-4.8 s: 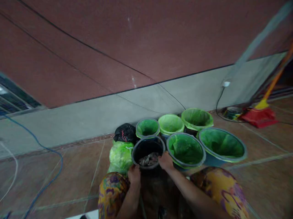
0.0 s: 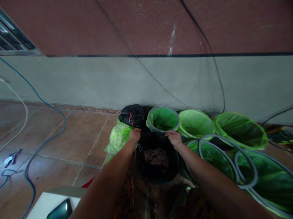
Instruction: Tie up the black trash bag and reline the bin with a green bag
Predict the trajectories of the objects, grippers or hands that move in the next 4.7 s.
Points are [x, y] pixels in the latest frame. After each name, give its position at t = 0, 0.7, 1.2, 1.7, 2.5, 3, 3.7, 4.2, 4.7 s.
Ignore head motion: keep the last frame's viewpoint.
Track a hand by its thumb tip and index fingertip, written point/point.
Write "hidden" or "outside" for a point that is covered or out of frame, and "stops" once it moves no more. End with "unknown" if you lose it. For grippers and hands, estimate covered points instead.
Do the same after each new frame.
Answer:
black trash bag with red drawstring: [157, 157] [159, 159] [158, 160] [158, 161] [157, 162] [157, 161] stops
left hand: [140, 134]/[141, 131] [140, 139]/[143, 138] [142, 148]/[140, 147] unknown
right hand: [168, 136]/[165, 133] [175, 142]/[172, 141] [177, 158]/[181, 157] [183, 146]/[183, 148] [164, 141]/[162, 135] [156, 141]/[161, 135] [162, 133]/[161, 140] [167, 131]/[164, 137] [171, 161]/[172, 159]

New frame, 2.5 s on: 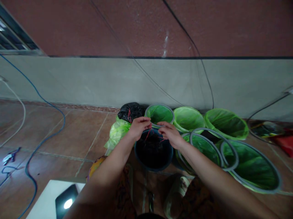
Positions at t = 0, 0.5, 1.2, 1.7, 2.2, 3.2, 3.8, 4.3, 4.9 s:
left hand: [153, 122]/[151, 121] [157, 125]/[157, 121] [156, 137]/[160, 138] [157, 138]/[158, 141] [154, 136]/[156, 141] [159, 137]/[160, 142] [155, 141]/[159, 141] [156, 139]/[157, 137] [156, 135]/[156, 137]
right hand: [158, 130]/[157, 126] [152, 132]/[157, 127] [157, 125]/[157, 131] [162, 124]/[159, 129] [165, 150]/[166, 149] [159, 134]/[155, 131] [161, 140]/[160, 144] [158, 140]/[154, 140] [159, 135]/[157, 136]

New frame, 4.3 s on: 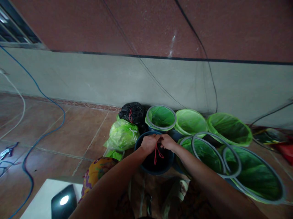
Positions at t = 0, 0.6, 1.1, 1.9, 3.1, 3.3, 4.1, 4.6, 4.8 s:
right hand: [160, 143]/[155, 142] [161, 138]/[159, 138] [162, 139]/[159, 138] [168, 141]/[168, 145] [163, 140]/[160, 143] [163, 138]/[161, 142] [160, 141]/[155, 141] [158, 140]/[157, 142] [160, 139]/[158, 141]

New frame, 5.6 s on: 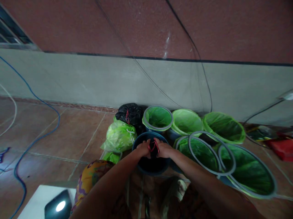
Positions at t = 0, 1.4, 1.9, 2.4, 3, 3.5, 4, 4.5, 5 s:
black trash bag with red drawstring: [153, 155] [127, 143] [82, 126] [96, 129] [96, 128] [98, 133] stops
green bin liner bag: [111, 158] [111, 158] [111, 158] [111, 158] [111, 158] [113, 148] [116, 135] [140, 139] [141, 160]
left hand: [149, 160]/[150, 140] [125, 114]/[123, 106] [74, 128]/[90, 127] [103, 134]/[100, 133] [105, 136]/[105, 136] unknown
right hand: [158, 159]/[155, 139] [133, 103]/[133, 106] [90, 109]/[91, 107] [114, 131]/[113, 133] [116, 143]/[114, 144] unknown

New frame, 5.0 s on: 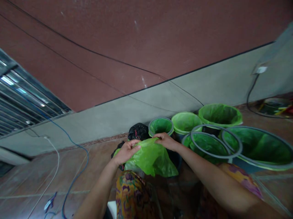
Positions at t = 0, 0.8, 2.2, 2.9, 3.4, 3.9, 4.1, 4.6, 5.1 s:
green bin liner bag: [149, 157] [151, 143] [152, 147] [163, 160] [161, 160] [161, 166] [164, 168] [163, 165] [163, 169]
left hand: [141, 148]/[143, 146] [116, 148]/[116, 147] unknown
right hand: [155, 141]/[152, 140] [181, 119]/[184, 121] [188, 129]/[184, 129] [160, 149]/[156, 146] [168, 143]/[166, 144] [181, 145]/[176, 143] [167, 153]/[160, 142] [168, 150]/[166, 151] [162, 152]/[161, 153]

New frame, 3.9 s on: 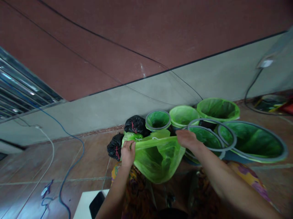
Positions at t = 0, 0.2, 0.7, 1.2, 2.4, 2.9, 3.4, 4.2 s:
green bin liner bag: [157, 158] [159, 159] [158, 157] [158, 161] [163, 151] [158, 148] stops
left hand: [134, 143]/[136, 142] [144, 145]/[146, 141] [136, 151]/[140, 143] [139, 151]/[144, 143] [146, 139]/[145, 142] [148, 139]/[146, 143] [146, 139]/[145, 143] [145, 141]/[144, 144]
right hand: [177, 137]/[172, 136] [163, 145]/[156, 134] [164, 142]/[162, 143] [158, 144]/[156, 145] unknown

